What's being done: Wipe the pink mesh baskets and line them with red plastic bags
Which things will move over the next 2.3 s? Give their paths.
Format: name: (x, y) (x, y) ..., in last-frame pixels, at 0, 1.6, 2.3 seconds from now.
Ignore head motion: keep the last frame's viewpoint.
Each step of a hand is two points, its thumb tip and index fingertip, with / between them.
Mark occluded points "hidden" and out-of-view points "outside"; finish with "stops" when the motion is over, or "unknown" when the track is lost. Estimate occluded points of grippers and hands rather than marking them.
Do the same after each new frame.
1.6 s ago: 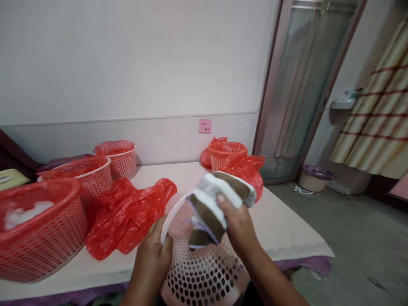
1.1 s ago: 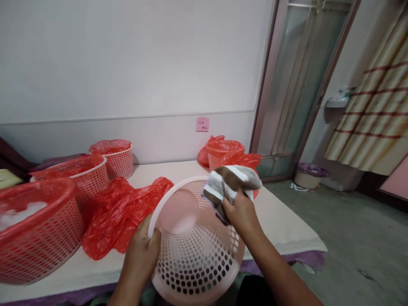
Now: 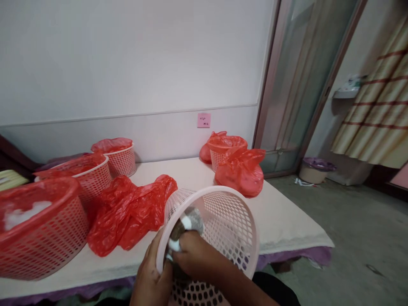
pink mesh basket: (210, 242) (211, 248) (215, 250)
brown, grey and white striped cloth: (185, 231) (198, 271) (174, 259)
left hand: (168, 254)/(165, 225) (156, 246)/(156, 238) (153, 251)/(161, 241)
right hand: (171, 255)/(164, 258) outside/(169, 304) (176, 264)/(170, 234)

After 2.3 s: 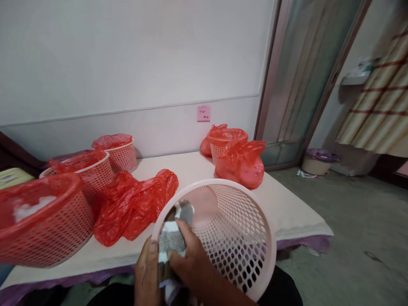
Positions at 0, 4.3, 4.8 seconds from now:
brown, grey and white striped cloth: (173, 247) (175, 250) (211, 214)
right hand: (175, 251)/(169, 223) (175, 210)/(171, 204) (221, 190)/(207, 193)

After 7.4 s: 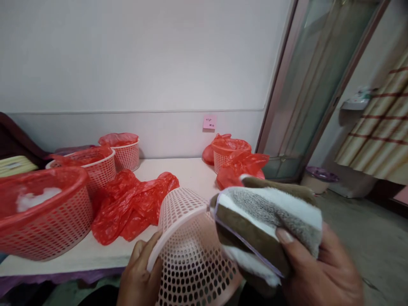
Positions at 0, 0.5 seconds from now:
brown, grey and white striped cloth: (265, 229) (238, 196)
left hand: (159, 252)/(162, 233) (152, 250)/(152, 232)
right hand: (270, 231)/(268, 208) (249, 221)/(236, 203)

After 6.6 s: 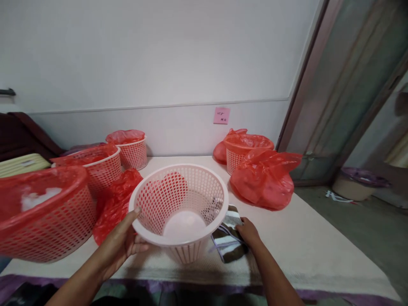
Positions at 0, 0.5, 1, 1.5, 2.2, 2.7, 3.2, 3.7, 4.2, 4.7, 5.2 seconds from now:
pink mesh basket: (180, 212) (192, 204) (195, 201) stops
red plastic bag: (115, 212) (115, 212) (115, 212) (115, 212) (109, 230) (107, 239) (110, 240) (106, 242) (87, 263) (84, 259) (71, 265)
left hand: (145, 213)/(152, 210) (152, 193)/(163, 199) (145, 215)/(151, 222) (158, 218)/(160, 219) (144, 243)/(140, 249) (136, 262)/(137, 254) (135, 262)/(133, 253) (146, 259)/(147, 250) (150, 275)/(151, 258) (96, 256)/(101, 247) (58, 266)/(60, 256)
right hand: (238, 226)/(236, 220) (236, 221)/(235, 219) (211, 241)/(210, 246) (211, 242)/(209, 247) (211, 242)/(209, 247) (211, 244)/(209, 249) (207, 245)/(206, 252) (165, 272)/(163, 261) (155, 255)/(152, 261) (159, 267)/(155, 271) (170, 264)/(169, 270)

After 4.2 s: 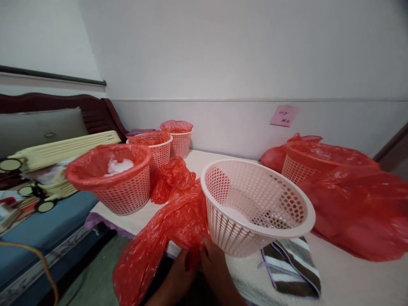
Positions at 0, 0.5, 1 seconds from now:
left hand: (199, 264)/(198, 247) (152, 224)/(155, 218) (131, 222)/(134, 214)
right hand: (203, 246)/(199, 251) (208, 260)/(204, 263) (219, 262)/(216, 268)

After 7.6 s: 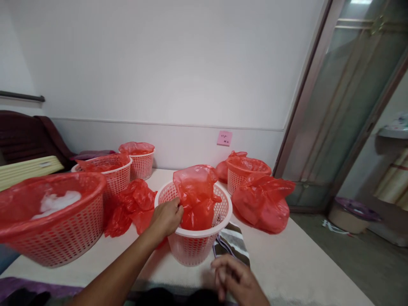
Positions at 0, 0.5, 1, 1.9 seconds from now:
left hand: (181, 206)/(179, 210) (182, 211)/(179, 212) (191, 207)/(188, 208) (163, 193)/(161, 196)
right hand: (222, 257)/(216, 256) (207, 189)/(208, 178) (216, 201)/(210, 204) (233, 219)/(225, 222)

